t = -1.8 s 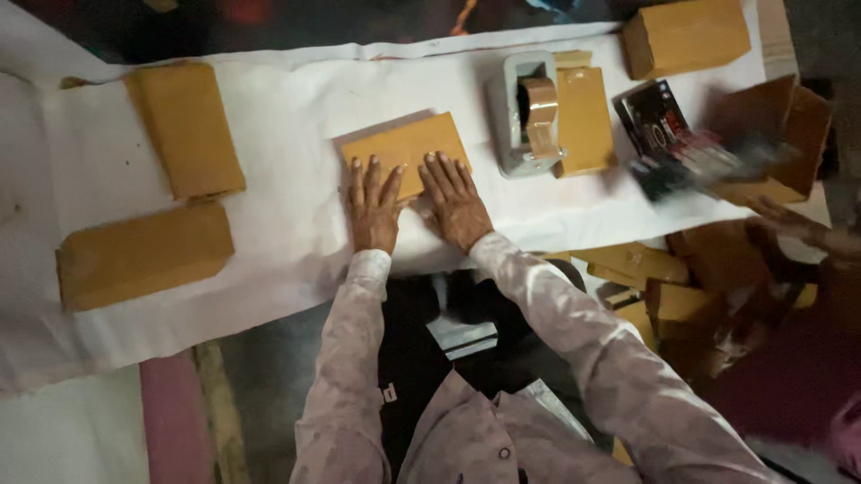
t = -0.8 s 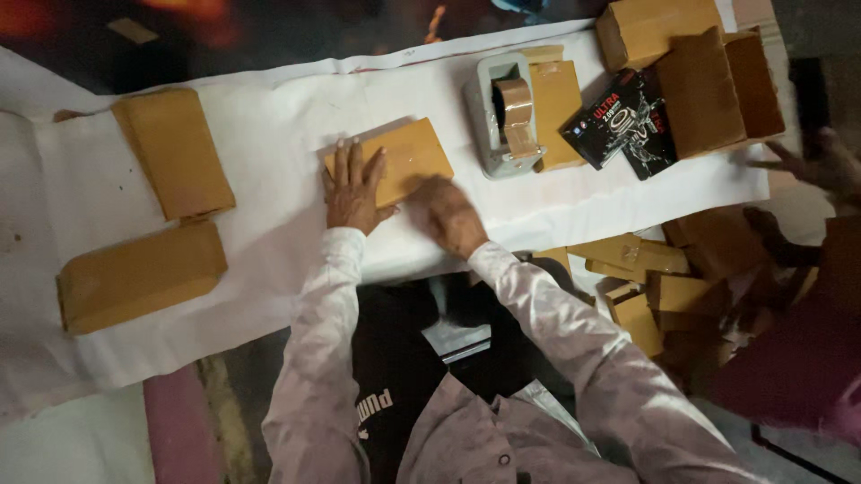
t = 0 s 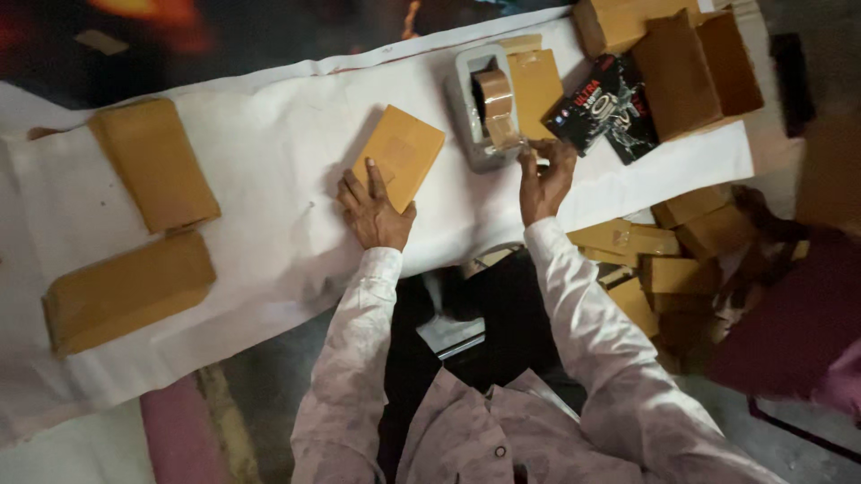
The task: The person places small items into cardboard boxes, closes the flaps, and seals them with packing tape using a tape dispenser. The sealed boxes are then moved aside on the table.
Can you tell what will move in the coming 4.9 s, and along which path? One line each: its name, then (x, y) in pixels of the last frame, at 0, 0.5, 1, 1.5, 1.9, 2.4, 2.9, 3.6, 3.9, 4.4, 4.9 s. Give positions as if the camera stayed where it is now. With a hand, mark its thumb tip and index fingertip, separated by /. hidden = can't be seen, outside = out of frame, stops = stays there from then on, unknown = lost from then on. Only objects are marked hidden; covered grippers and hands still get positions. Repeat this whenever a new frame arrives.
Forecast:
strip of brown packing tape: hidden hidden (511, 146) (508, 165) (438, 196) (399, 164) hidden hidden hidden hidden hidden
left hand: (410, 205)/(368, 158) (413, 207)/(375, 160) (414, 204)/(374, 160) (412, 206)/(374, 161) (409, 201)/(349, 167) (410, 204)/(346, 173) (410, 204)/(350, 172) (409, 208)/(367, 189) (417, 218)/(360, 179) (352, 215)/(400, 236) (363, 180)/(359, 165)
right hand: (525, 157)/(531, 153) (514, 148)/(522, 123) (507, 164)/(516, 149) (518, 169)/(517, 168) (445, 197)/(448, 192) (398, 164)/(408, 151) (400, 163)/(420, 101) (363, 200)/(355, 161) (385, 173)/(390, 132) (363, 188)/(360, 151) (378, 189)/(382, 147)

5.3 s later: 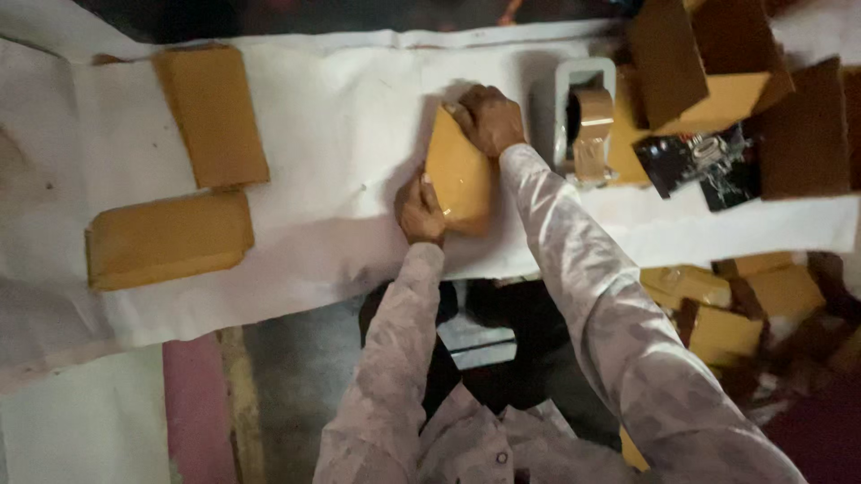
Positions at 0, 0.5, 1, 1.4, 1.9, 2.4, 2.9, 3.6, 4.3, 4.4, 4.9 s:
small flat brown cardboard box: (460, 168) (467, 175) (456, 172) (454, 184) (455, 176) (468, 178) (468, 182) (448, 189) (443, 184) (446, 187) (446, 190)
left hand: (428, 178)/(425, 163) (427, 191)/(428, 182) (452, 155)/(412, 109) (448, 177)/(396, 161) (443, 176)/(422, 153) (448, 172)/(419, 155) (407, 191)/(401, 186) (424, 150)/(407, 153) (434, 151)/(398, 151) (429, 149)/(400, 153) (415, 143)/(399, 153)
right hand: (451, 106)/(462, 106) (478, 198)/(510, 173) (497, 165)/(521, 147) (504, 163)/(509, 129) (461, 157)/(496, 121) (494, 190)/(528, 160) (528, 157)/(522, 148) (430, 157)/(448, 129) (449, 174)/(481, 139) (440, 168)/(465, 139) (447, 170)/(472, 147)

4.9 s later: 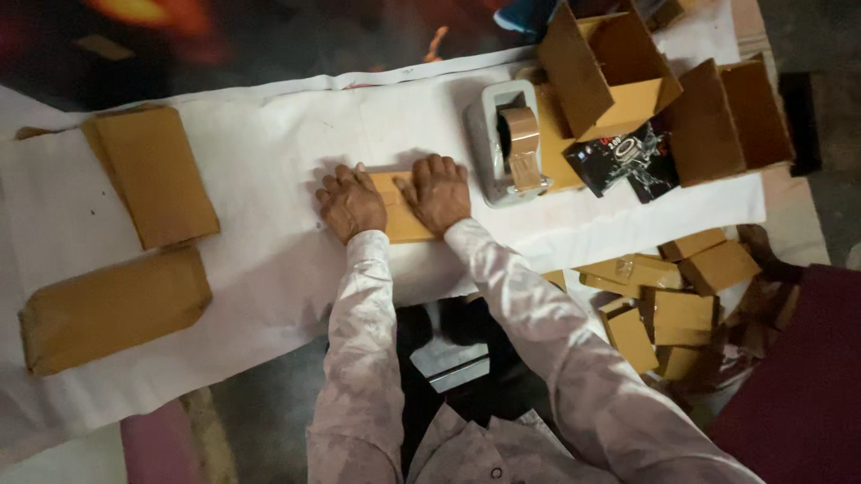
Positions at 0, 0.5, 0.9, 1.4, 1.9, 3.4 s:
small flat brown cardboard box: (397, 206) (417, 225) (405, 238) (471, 255) (679, 267) hidden
open cardboard box with raised flaps: (607, 73) (607, 73) (607, 73) (607, 73) (607, 73) (547, 54)
left hand: (361, 166)/(348, 177) (355, 202)/(356, 205) (359, 222)/(349, 210) (384, 238)/(366, 211) (387, 237)/(369, 207) (374, 238)/(348, 210)
right hand: (395, 186)/(415, 163) (425, 260)/(452, 211) (423, 258)/(442, 248) (491, 291)/(480, 287) (632, 267)/(644, 264) (561, 143)/(560, 127)

